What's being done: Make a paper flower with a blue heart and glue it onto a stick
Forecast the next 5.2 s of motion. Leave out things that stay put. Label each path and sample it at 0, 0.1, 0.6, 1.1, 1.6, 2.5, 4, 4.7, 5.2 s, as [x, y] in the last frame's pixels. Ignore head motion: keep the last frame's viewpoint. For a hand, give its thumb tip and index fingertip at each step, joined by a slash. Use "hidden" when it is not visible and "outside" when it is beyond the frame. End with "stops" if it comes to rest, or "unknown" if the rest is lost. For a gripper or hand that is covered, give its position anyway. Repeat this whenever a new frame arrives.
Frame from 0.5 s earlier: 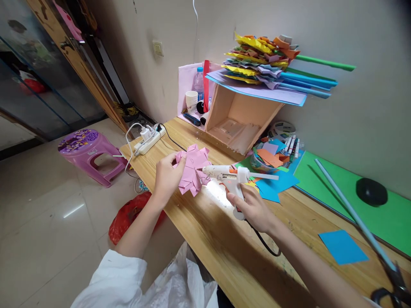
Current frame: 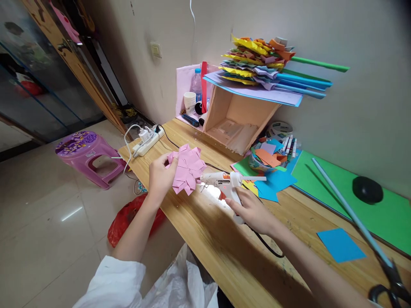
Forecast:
layered paper flower with pink back and blue heart: [187, 169] [182, 170] [166, 195] [223, 208] [275, 189] [275, 204] [271, 203] [272, 204] [281, 204]
white hot glue gun: [227, 183] [229, 181] [201, 149] [205, 152] stops
light blue paper stick: [351, 212] [351, 212] [351, 212] [351, 212] [355, 195] [347, 216] [291, 221] [291, 221] [300, 222]
left hand: [177, 158]/[178, 162] [171, 159]/[171, 161] [156, 181]/[153, 179] [219, 191]/[213, 183] [272, 180]/[264, 177] [269, 193]/[264, 192] [264, 192]/[261, 194] [263, 194]/[265, 192] [270, 195]/[274, 188]
right hand: [226, 197]/[227, 205] [226, 195]/[226, 201] [200, 157]/[201, 155] [311, 193]/[308, 190] [363, 216]/[369, 216] [379, 273]/[359, 263] [336, 272]/[323, 247] [343, 276]/[325, 249] [368, 285]/[344, 253]

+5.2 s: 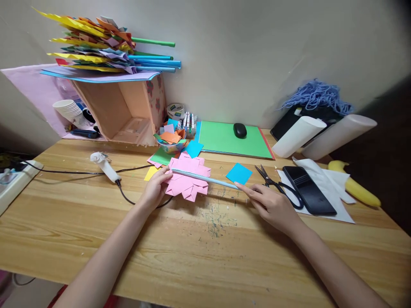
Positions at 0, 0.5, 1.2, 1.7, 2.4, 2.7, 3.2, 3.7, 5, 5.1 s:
layered paper flower with pink back and blue heart: [188, 176] [187, 177] [200, 186] [200, 188] [201, 189] [201, 190] [201, 191] [198, 191] [206, 193] [205, 192]
light blue paper stick: [211, 181] [211, 181] [236, 193] [236, 194] [235, 193] [235, 193] [234, 194] [231, 195] [237, 202] [237, 200]
left hand: [175, 174]/[179, 165] [178, 173]/[181, 167] [195, 185]/[194, 175] [198, 187]/[195, 185] [199, 184]/[195, 184] [201, 190]/[197, 185] [200, 197]/[196, 185] [200, 197]/[196, 185] [205, 194]/[202, 192] [203, 193]/[200, 191]
right hand: [253, 197]/[237, 185] [253, 196]/[236, 185] [230, 194]/[231, 195] [230, 195]/[231, 196] [230, 194]/[230, 195] [231, 195]/[230, 194] [231, 195]/[229, 195] [229, 196]/[228, 196] [229, 201]/[229, 197] [231, 201]/[231, 202]

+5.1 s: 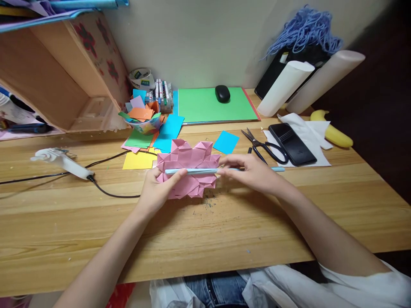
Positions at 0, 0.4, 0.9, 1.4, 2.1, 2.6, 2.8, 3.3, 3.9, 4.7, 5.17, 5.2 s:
layered paper flower with pink back and blue heart: [189, 169] [183, 167] [203, 110] [187, 85] [201, 82] [200, 75] [180, 64] [174, 57] [158, 36] [184, 25] [202, 13] [201, 13]
light blue paper stick: [223, 170] [216, 174] [237, 171] [214, 165] [218, 164] [219, 157] [208, 148] [203, 149] [195, 161] [204, 145] [212, 138] [211, 138]
left hand: [186, 171]/[184, 169] [178, 173]/[178, 171] [204, 173]/[208, 171] [222, 169]/[227, 173] [210, 162]/[206, 166] [207, 92]/[200, 96] [193, 89]/[188, 94] [182, 83]/[178, 86] [162, 66]/[160, 79] [205, 94]/[197, 101] [180, 97]/[180, 100] [179, 97]/[179, 101]
right hand: [218, 173]/[218, 173] [224, 175]/[227, 186] [223, 155]/[223, 155] [216, 154]/[207, 156] [217, 155]/[209, 153] [221, 150]/[209, 150] [213, 158]/[205, 168] [211, 162]/[209, 181] [206, 195]/[199, 199] [208, 171]/[199, 179] [215, 166]/[204, 176] [215, 167]/[204, 178]

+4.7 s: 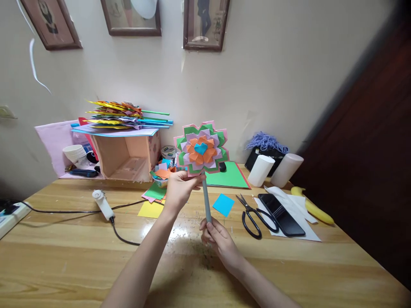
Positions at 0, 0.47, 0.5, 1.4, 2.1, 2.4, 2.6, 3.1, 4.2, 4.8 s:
layered paper flower with pink back and blue heart: [201, 149] [208, 144] [208, 145] [191, 152] [194, 153] [192, 155] [191, 158] [205, 154] [195, 163] [190, 166]
left hand: [207, 176]/[204, 177] [196, 172]/[195, 172] [195, 172]/[194, 172] [200, 181]/[199, 180] [147, 154]/[162, 157] [191, 162]/[189, 160] [194, 165]/[190, 167] [172, 156]/[179, 160] [199, 170]/[195, 166] [192, 167]/[188, 163]
right hand: [208, 223]/[201, 230] [213, 218]/[205, 226] [213, 219]/[205, 227] [211, 230]/[203, 241] [208, 227]/[201, 235] [206, 226]/[201, 235] [205, 224]/[200, 233] [214, 216]/[208, 225] [211, 221]/[206, 229] [209, 222]/[204, 230]

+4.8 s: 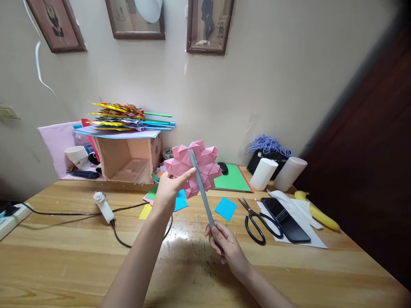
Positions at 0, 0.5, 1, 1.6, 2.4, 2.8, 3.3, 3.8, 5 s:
layered paper flower with pink back and blue heart: [193, 169] [195, 168] [223, 165] [209, 157] [211, 154] [222, 147] [220, 148] [220, 149] [174, 135]
light blue paper stick: [206, 204] [206, 203] [227, 213] [217, 206] [219, 199] [226, 194] [225, 196] [216, 202] [195, 185]
left hand: [196, 171]/[191, 166] [197, 172]/[192, 166] [193, 166]/[194, 164] [227, 190]/[224, 194] [225, 190]/[226, 195] [232, 197]/[237, 200] [227, 194]/[226, 195] [220, 191]/[221, 195] [196, 171]/[196, 173]
right hand: [212, 227]/[207, 235] [212, 224]/[205, 230] [223, 213]/[217, 211] [218, 215]/[212, 221] [224, 212]/[222, 225] [227, 211]/[224, 218] [226, 213]/[220, 222] [227, 185]/[223, 185] [253, 196]/[253, 194]

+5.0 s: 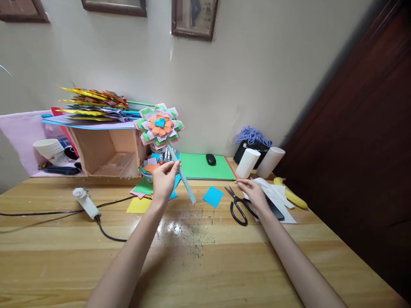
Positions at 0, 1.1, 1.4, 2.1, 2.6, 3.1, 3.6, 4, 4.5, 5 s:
layered paper flower with pink back and blue heart: [159, 126] [196, 143] [219, 156] [223, 165] [218, 167] [209, 169] [211, 169] [206, 164] stops
light blue paper stick: [182, 175] [203, 192] [217, 208] [224, 218] [223, 224] [219, 223] [217, 226] [214, 217] [215, 216] [219, 217]
blue paper square: [213, 197] [236, 185] [230, 188] [235, 193] [233, 195] [228, 194] [224, 196] [223, 191] [225, 191] [228, 194]
left hand: [183, 162]/[183, 164] [206, 181]/[205, 183] [221, 195]/[222, 197] [224, 199]/[219, 201] [219, 193]/[222, 195] [220, 193]/[219, 195] [220, 194]/[217, 191] [214, 188]/[213, 188] [219, 192]/[217, 190] [222, 195]/[219, 194]
right hand: [237, 183]/[237, 182] [234, 191]/[232, 191] [228, 197]/[222, 195] [224, 200]/[223, 198] [221, 204]/[219, 200] [221, 202]/[216, 200] [215, 213]/[215, 196] [212, 215]/[211, 217] [212, 214]/[212, 214] [217, 206]/[213, 212]

